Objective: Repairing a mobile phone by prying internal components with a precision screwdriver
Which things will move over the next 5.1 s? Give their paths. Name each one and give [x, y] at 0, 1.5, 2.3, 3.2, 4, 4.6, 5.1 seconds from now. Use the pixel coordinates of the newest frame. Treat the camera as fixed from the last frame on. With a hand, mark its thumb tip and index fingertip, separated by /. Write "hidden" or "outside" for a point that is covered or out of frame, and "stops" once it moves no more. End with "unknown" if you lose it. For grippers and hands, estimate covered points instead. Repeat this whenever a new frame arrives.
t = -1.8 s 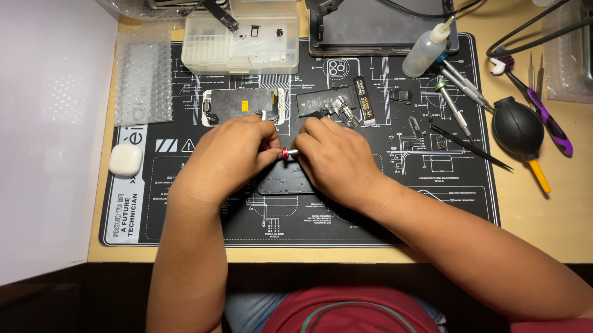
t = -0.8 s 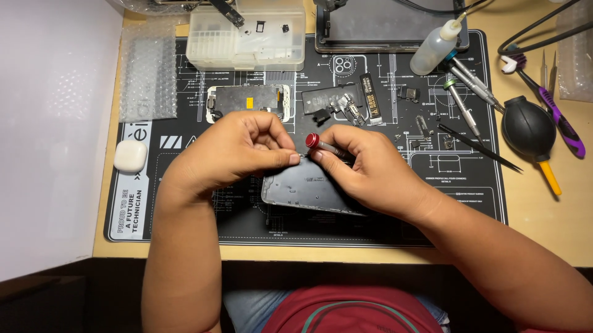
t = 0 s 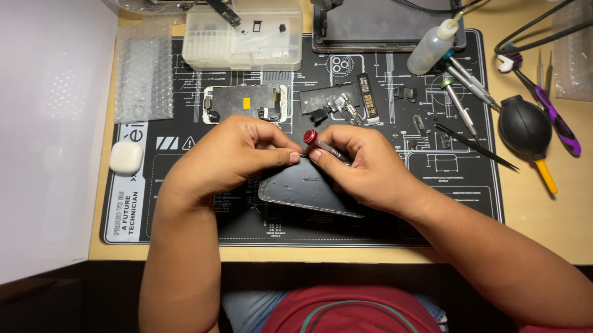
silver precision screwdriver with red cap: [329, 148] [239, 106] [240, 106] [242, 107] [255, 96] [398, 195] [349, 162]
black phone back housing: [306, 187] [193, 65] [195, 68] [198, 70] [205, 71] [287, 128] [322, 155]
left hand: [298, 157]/[302, 154] [142, 68]/[142, 59] [145, 69]/[147, 60] [149, 69]/[148, 61] [165, 79]/[166, 73] [255, 115]/[257, 113] [301, 134]/[309, 138]
right hand: [311, 150]/[310, 159] [231, 114]/[253, 74] [231, 113]/[252, 78] [233, 112]/[253, 81] [249, 104]/[273, 62] [460, 229]/[392, 176] [350, 170]/[381, 178]

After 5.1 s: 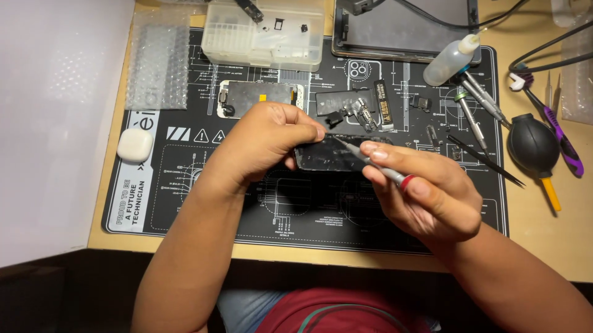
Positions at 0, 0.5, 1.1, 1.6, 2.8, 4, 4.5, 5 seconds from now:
silver precision screwdriver with red cap: [375, 163] [372, 146] [365, 148] [360, 158] [351, 153] [361, 152] [360, 152] [366, 155]
black phone back housing: [337, 155] [340, 148] [339, 148] [341, 145] stops
left hand: [319, 133]/[325, 138] [325, 126]/[327, 132] [323, 125]/[326, 133] [325, 124]/[326, 129] [319, 124]/[325, 126] [321, 127]/[329, 123] stops
right hand: [374, 171]/[409, 181] [372, 155]/[412, 158] [367, 154]/[404, 161] [355, 170]/[384, 178] [355, 165]/[372, 176] [359, 169]/[378, 180] [353, 158]/[380, 177] [355, 164]/[382, 184]

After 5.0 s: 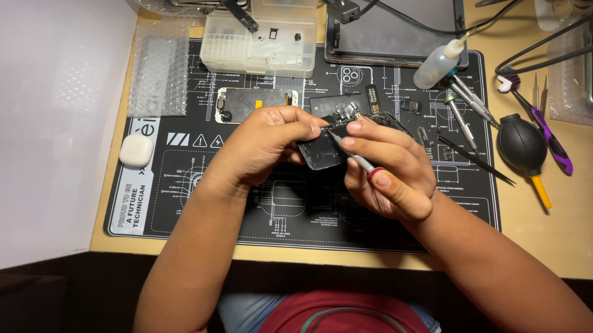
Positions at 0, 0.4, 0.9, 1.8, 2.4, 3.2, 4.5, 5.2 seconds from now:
silver precision screwdriver with red cap: [355, 155] [352, 156] [352, 153] [316, 135] [252, 112] [256, 113] [274, 95] [329, 56]
black phone back housing: [337, 145] [338, 144] [338, 144] [197, 42] [160, 42] [163, 43] [156, 50] [202, 54]
left hand: [317, 131]/[324, 127] [317, 131]/[324, 127] [317, 130]/[324, 126] [186, 62]/[191, 32] [167, 68]/[159, 30] [171, 68]/[153, 35] [153, 58]/[151, 38] [204, 73]/[185, 29]
right hand: [346, 165]/[369, 182] [343, 163]/[368, 182] [343, 159]/[365, 180] [315, 138]/[345, 97] [253, 115]/[267, 85] [253, 110]/[272, 81] [271, 101]/[295, 69] [328, 61]/[402, 10]

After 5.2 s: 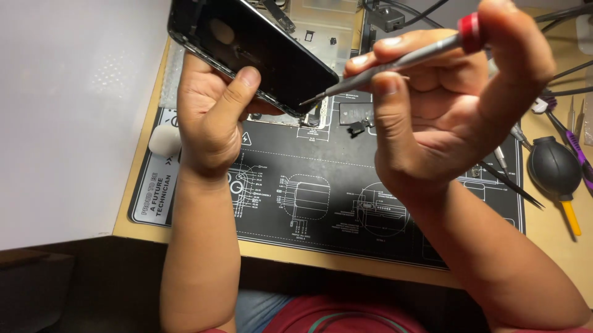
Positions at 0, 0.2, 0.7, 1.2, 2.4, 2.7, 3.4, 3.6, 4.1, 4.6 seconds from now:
silver precision screwdriver with red cap: [394, 67] [379, 69] [367, 61] [354, 64] [348, 67] [348, 67] [350, 71] stops
black phone back housing: [252, 53] [266, 61] [276, 63] stops
left hand: [252, 71]/[239, 26] [263, 77]/[252, 40] [274, 80]/[264, 49] stops
right hand: [389, 71]/[486, 28] [365, 73]/[457, 27] [358, 56]/[436, 17] [344, 59]/[409, 25] [336, 64]/[402, 24] [336, 67]/[405, 26] [335, 70]/[405, 32] [360, 71]/[407, 28] [348, 66]/[406, 27] [359, 74]/[407, 36]

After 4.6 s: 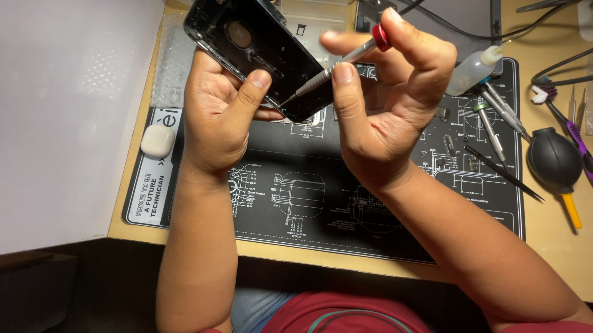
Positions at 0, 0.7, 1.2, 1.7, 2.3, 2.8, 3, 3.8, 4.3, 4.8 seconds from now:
silver precision screwdriver with red cap: [335, 68] [333, 66] [331, 65] [402, 33] [392, 107] [402, 160] [398, 161] [390, 162] [388, 166] [421, 146]
black phone back housing: [263, 57] [260, 56] [260, 55] [244, 55] [314, 90] [353, 181] [349, 180] [340, 182] [342, 184] [343, 186]
black and silver flex cable assembly: [350, 124] [350, 124] [350, 124] [350, 124] [350, 124] [350, 124] [350, 124] [350, 124] [380, 122] [375, 124]
left hand: [264, 74]/[250, 45] [262, 72]/[245, 40] [261, 71]/[245, 39] [235, 57]/[225, 17] [305, 98]/[290, 74] [328, 157]/[334, 152] [313, 146]/[324, 155] [308, 151]/[310, 156] [346, 126]/[341, 113] [342, 131]/[338, 117]
right hand: [347, 69]/[394, 26] [340, 65]/[391, 26] [327, 66]/[390, 19] [395, 38]/outside [355, 112]/[354, 104] [378, 167]/[371, 169] [375, 166]/[367, 161] [387, 168]/[377, 165] [385, 172]/[377, 165] [405, 148]/[400, 146]

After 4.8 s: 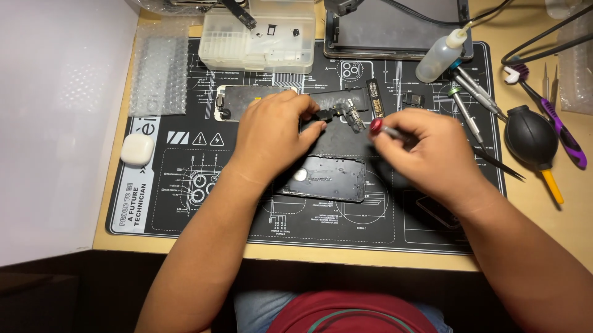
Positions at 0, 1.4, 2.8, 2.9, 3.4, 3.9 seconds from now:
silver precision screwdriver with red cap: [394, 133] [387, 147] [382, 156] [382, 156] [382, 174] [377, 182]
black and silver flex cable assembly: [340, 113] [347, 176] [350, 177] stops
left hand: [319, 126]/[314, 113] [320, 165]/[325, 155] [327, 168]/[329, 157] stops
right hand: [379, 137]/[374, 135] [379, 154]/[370, 144] [377, 165]/[373, 155] [377, 165]/[373, 156] [371, 188]/[390, 183] [365, 192]/[391, 194]

